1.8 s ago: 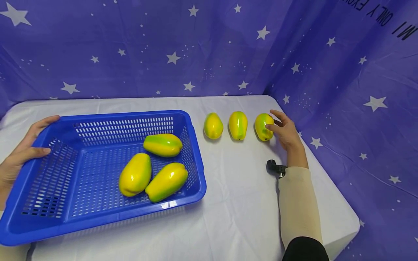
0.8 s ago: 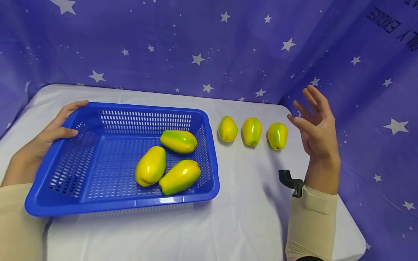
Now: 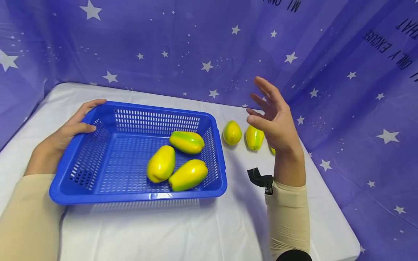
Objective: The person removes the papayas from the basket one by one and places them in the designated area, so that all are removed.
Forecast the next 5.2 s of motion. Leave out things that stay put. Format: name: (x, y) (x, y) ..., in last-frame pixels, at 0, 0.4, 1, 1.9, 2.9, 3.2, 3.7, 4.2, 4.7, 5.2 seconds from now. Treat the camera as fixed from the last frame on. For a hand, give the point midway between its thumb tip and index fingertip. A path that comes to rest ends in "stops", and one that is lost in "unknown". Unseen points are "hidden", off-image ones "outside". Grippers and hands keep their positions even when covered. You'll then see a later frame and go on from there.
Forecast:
yellow-green papaya: (161, 164) (161, 164) (161, 164) (161, 163) (122, 163) (108, 165) (111, 167) (110, 171) (110, 171) (115, 163)
right hand: (253, 98) (220, 94) (170, 106) (142, 141) (102, 144) (101, 147) (102, 154) (97, 163) (94, 167) (102, 160)

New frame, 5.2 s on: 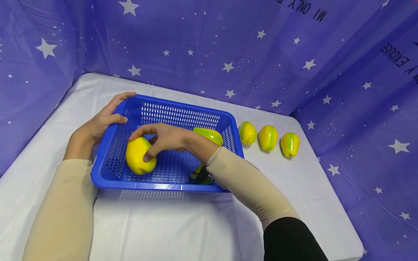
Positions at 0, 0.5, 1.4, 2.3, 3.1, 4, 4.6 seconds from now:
yellow-green papaya: (140, 155) (152, 138) (216, 119) (270, 144) (262, 161) (264, 165) (261, 165)
right hand: (135, 152) (149, 133) (216, 113) (266, 140) (258, 159) (258, 161) (270, 150)

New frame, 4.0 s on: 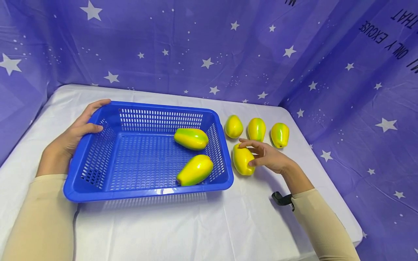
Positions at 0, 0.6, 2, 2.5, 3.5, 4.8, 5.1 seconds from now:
yellow-green papaya: (191, 138) (191, 138) (191, 138) (182, 139) (133, 153) (119, 159) (117, 160)
right hand: (244, 157) (255, 144) (177, 105) (169, 124) (124, 136) (109, 154) (106, 155)

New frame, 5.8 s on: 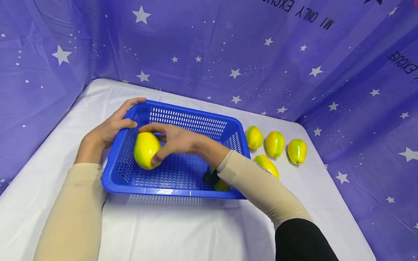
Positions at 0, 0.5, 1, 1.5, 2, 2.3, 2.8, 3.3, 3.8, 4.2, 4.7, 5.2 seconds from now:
yellow-green papaya: (148, 150) (161, 134) (200, 121) (249, 131) (292, 145) (303, 154) (301, 170) (294, 177) stops
right hand: (144, 147) (159, 129) (200, 116) (250, 126) (293, 142) (305, 152) (302, 169) (294, 175) (296, 175) (306, 163) (284, 140) (245, 122)

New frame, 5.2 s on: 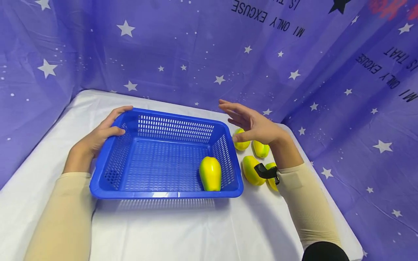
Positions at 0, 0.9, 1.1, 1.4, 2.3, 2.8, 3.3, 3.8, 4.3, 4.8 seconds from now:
yellow-green papaya: (210, 174) (199, 174) (180, 173) (166, 178) (166, 180) (166, 181) (169, 181) (169, 165) (197, 129) (250, 130)
right hand: (226, 123) (183, 153) (166, 152) (150, 147) (160, 165) (161, 175) (162, 177) (164, 159) (198, 122) (255, 123)

